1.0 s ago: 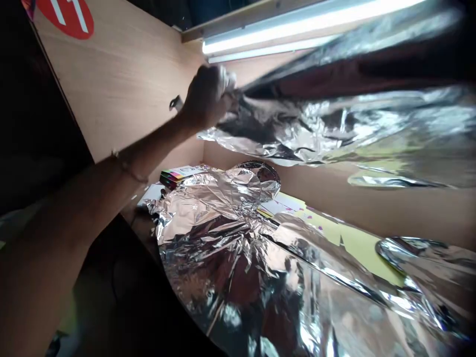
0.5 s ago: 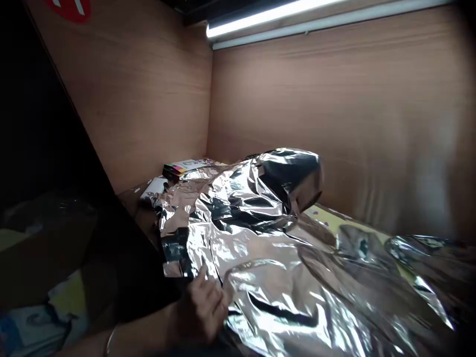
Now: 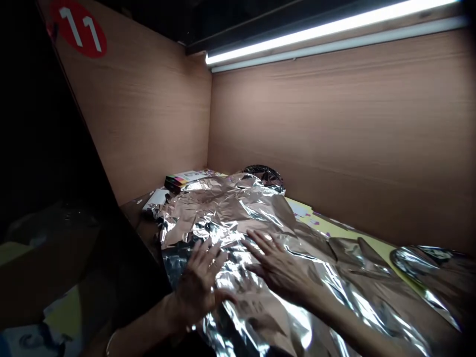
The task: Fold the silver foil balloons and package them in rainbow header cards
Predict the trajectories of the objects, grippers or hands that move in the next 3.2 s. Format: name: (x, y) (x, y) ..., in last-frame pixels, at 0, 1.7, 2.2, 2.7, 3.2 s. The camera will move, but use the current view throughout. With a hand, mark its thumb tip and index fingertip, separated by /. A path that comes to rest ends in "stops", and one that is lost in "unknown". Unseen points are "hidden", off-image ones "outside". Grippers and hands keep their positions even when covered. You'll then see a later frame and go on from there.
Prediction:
silver foil balloon: (264, 266) (283, 265) (312, 287) (356, 317) (286, 330)
right hand: (248, 267)/(242, 242) (211, 276)/(208, 254) (215, 264)/(215, 240) (348, 351)/(319, 298) (326, 333)/(311, 317)

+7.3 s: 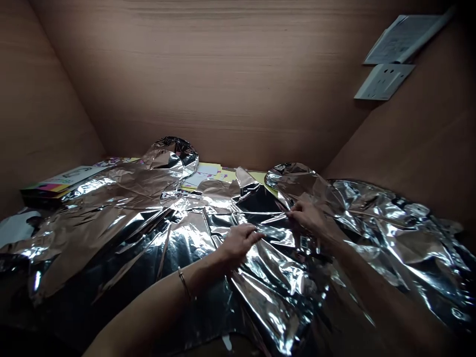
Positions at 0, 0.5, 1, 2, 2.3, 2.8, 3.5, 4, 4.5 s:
silver foil balloon: (266, 258) (235, 256) (239, 263) (233, 283) (234, 286) (233, 280) (230, 237) (238, 236) (234, 265)
left hand: (264, 232)/(258, 241) (226, 205)/(229, 207) (223, 201)/(224, 205) (205, 353)/(237, 282) outside/(240, 302) outside/(238, 307) (223, 223)/(216, 237) (253, 282)/(259, 248) (249, 308)/(247, 274)
right hand: (291, 210)/(291, 216) (226, 266)/(226, 266) (240, 283)/(231, 255) (245, 300)/(227, 275) (263, 309)/(239, 296) (272, 308)/(247, 296) (251, 248)/(261, 253) (257, 253)/(258, 255) (251, 288)/(237, 265)

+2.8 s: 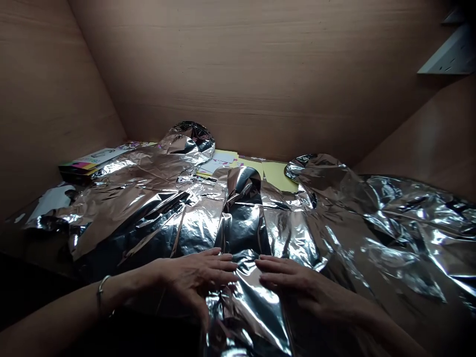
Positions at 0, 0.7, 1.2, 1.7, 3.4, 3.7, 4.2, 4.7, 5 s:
silver foil balloon: (244, 263) (242, 223) (251, 223) (245, 249) (240, 268) (244, 267) (243, 264) (236, 293) (238, 298)
left hand: (213, 336)/(248, 286) (236, 209)/(228, 222) (264, 267)/(273, 236) (258, 289)/(258, 259) (260, 288)/(255, 272) (264, 285)/(243, 275) (235, 297)/(239, 259) outside/(235, 293) (207, 348)/(235, 296)
right hand: (282, 293)/(257, 279) (264, 236)/(275, 241) (270, 241)/(270, 243) (261, 272)/(248, 250) (241, 251)/(227, 243) (241, 248)/(233, 251) (258, 250)/(244, 242) (292, 353)/(252, 285) (282, 324)/(248, 290)

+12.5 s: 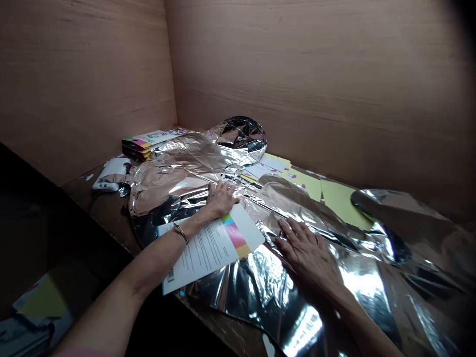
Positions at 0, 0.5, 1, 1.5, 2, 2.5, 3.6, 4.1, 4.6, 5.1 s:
silver foil balloon: (297, 253) (300, 253) (299, 251) (300, 250) (301, 257) (299, 251) (293, 267) stops
rainbow header card package: (210, 248) (209, 245) (207, 247) (208, 244) (207, 246) (203, 252) (230, 256) stops
left hand: (240, 198)/(236, 189) (239, 198)/(236, 191) (239, 199)/(235, 191) (239, 198)/(236, 191) (240, 197)/(237, 187) (234, 273)/(239, 235) (274, 303)/(268, 277) (282, 305)/(266, 275) (283, 309)/(268, 275) (284, 309)/(264, 280)
right hand: (279, 253)/(273, 243) (278, 248)/(273, 239) (279, 247)/(272, 238) (280, 247)/(272, 237) (282, 247)/(275, 239) (284, 248)/(275, 240) (299, 281)/(284, 255) stops

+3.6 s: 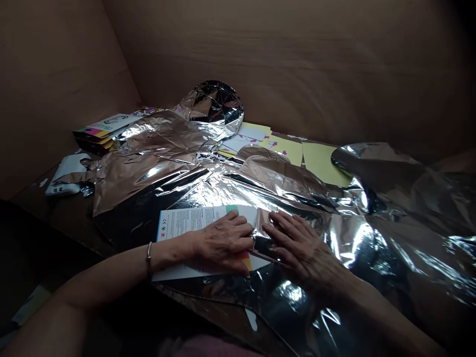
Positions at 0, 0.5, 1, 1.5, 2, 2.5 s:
silver foil balloon: (269, 238) (269, 238) (268, 237) (267, 236) (265, 237) (256, 238)
left hand: (251, 277)/(246, 253) (259, 277)/(244, 252) (260, 280)/(246, 251) (261, 280)/(242, 256) (262, 281)/(244, 258) (262, 284)/(243, 261)
right hand: (276, 249)/(261, 228) (276, 248)/(263, 227) (276, 248)/(263, 226) (276, 249)/(263, 227) (277, 255)/(264, 234) (268, 257)/(250, 238)

